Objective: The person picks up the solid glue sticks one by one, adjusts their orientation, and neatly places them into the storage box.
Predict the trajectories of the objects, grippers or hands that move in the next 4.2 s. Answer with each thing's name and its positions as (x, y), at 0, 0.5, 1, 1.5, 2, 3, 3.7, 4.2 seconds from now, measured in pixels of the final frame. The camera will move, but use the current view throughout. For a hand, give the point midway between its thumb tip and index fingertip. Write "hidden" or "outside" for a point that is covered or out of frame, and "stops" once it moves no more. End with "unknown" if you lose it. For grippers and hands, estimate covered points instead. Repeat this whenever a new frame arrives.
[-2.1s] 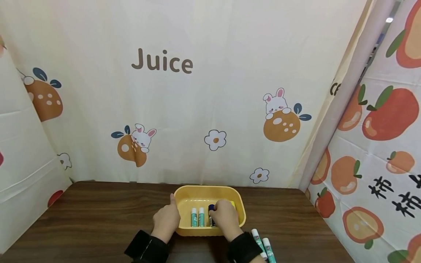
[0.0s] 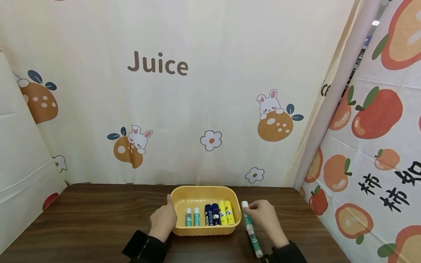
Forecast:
green glue stick with white cap: (247, 216) (221, 208) (207, 213) (203, 217) (200, 216) stops
green glue stick with white cap: (255, 243) (255, 243) (255, 243) (255, 243) (254, 242) (254, 242) (226, 218) (206, 215)
right hand: (247, 213) (219, 205) (208, 213) (205, 216) (233, 209) (252, 241) (222, 212) (204, 210)

